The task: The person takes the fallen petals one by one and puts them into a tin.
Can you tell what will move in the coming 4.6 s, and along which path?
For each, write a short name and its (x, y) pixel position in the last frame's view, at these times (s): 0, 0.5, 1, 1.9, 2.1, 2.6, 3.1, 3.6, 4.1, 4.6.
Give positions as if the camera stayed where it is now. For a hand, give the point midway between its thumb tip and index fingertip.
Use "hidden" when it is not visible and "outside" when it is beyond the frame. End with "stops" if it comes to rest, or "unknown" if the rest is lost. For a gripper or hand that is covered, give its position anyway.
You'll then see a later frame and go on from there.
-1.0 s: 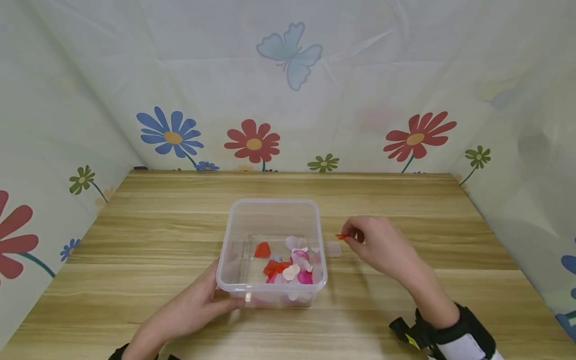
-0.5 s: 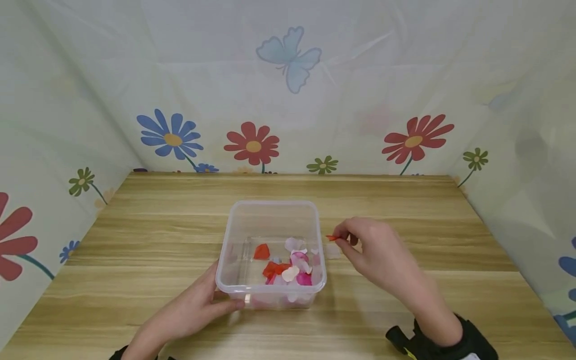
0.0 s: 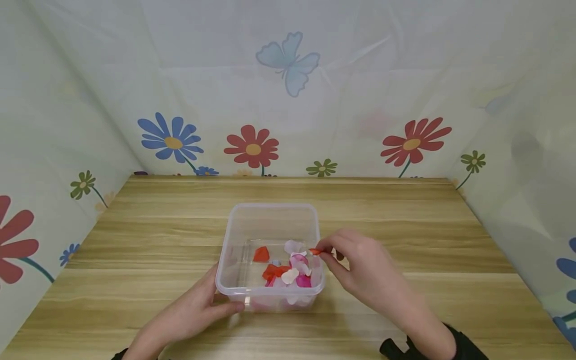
red petal: (314, 251) (306, 260) (303, 263) (304, 268) stops
right hand: (322, 255) (314, 263) (310, 266) (333, 237) (334, 238) (337, 247) (338, 254) (340, 259) (345, 262) (346, 258)

